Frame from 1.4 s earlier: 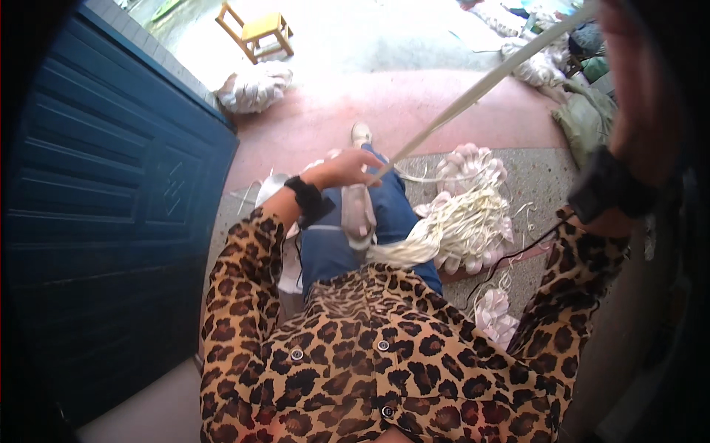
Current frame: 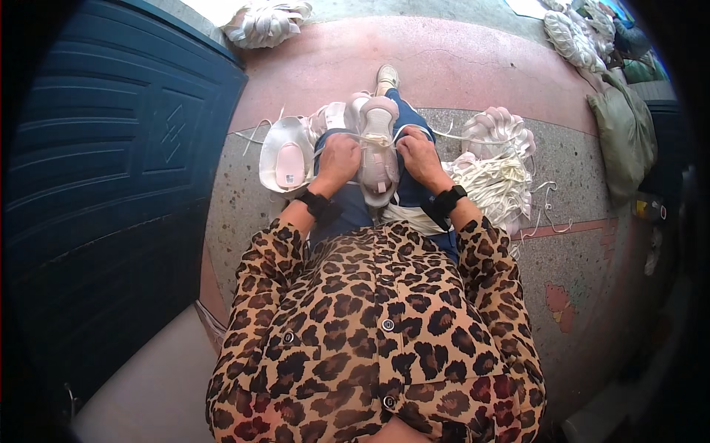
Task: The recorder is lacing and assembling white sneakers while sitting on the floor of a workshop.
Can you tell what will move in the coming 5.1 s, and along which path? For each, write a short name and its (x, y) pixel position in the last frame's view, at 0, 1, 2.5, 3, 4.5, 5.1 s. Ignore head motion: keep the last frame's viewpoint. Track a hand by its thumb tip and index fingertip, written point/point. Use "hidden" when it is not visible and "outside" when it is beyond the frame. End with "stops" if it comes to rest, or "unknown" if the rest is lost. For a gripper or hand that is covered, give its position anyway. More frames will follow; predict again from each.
flat white shoelace: (378, 140) (375, 139) (381, 139) (405, 115) (379, 136) (429, 135)
left hand: (357, 148)/(356, 150) (353, 143)/(349, 147) (371, 135)/(368, 134) (402, 118)/(397, 96) (356, 130)/(356, 130) (373, 131)/(372, 121)
right hand: (401, 148)/(401, 146) (391, 149)/(396, 149) (395, 156)/(394, 151) (386, 153)/(385, 150) (369, 149)/(372, 149) unknown

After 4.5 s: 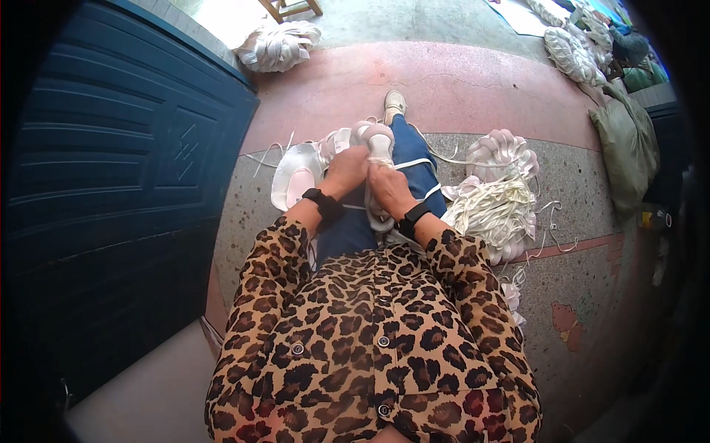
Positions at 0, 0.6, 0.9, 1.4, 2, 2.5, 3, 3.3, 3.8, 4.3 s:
flat white shoelace: (385, 165) (430, 164) (433, 126) (383, 169) (379, 170) (381, 167) (378, 170) (397, 167) (401, 144) (415, 167)
left hand: (363, 159)/(363, 159) (379, 161)/(379, 151) (375, 132)/(383, 140) (256, 133)/(264, 137) (356, 178)/(354, 178) (369, 179)/(364, 182) (364, 186)/(360, 184) (385, 177)/(382, 174) (390, 149)/(384, 147) (367, 178)/(365, 178)

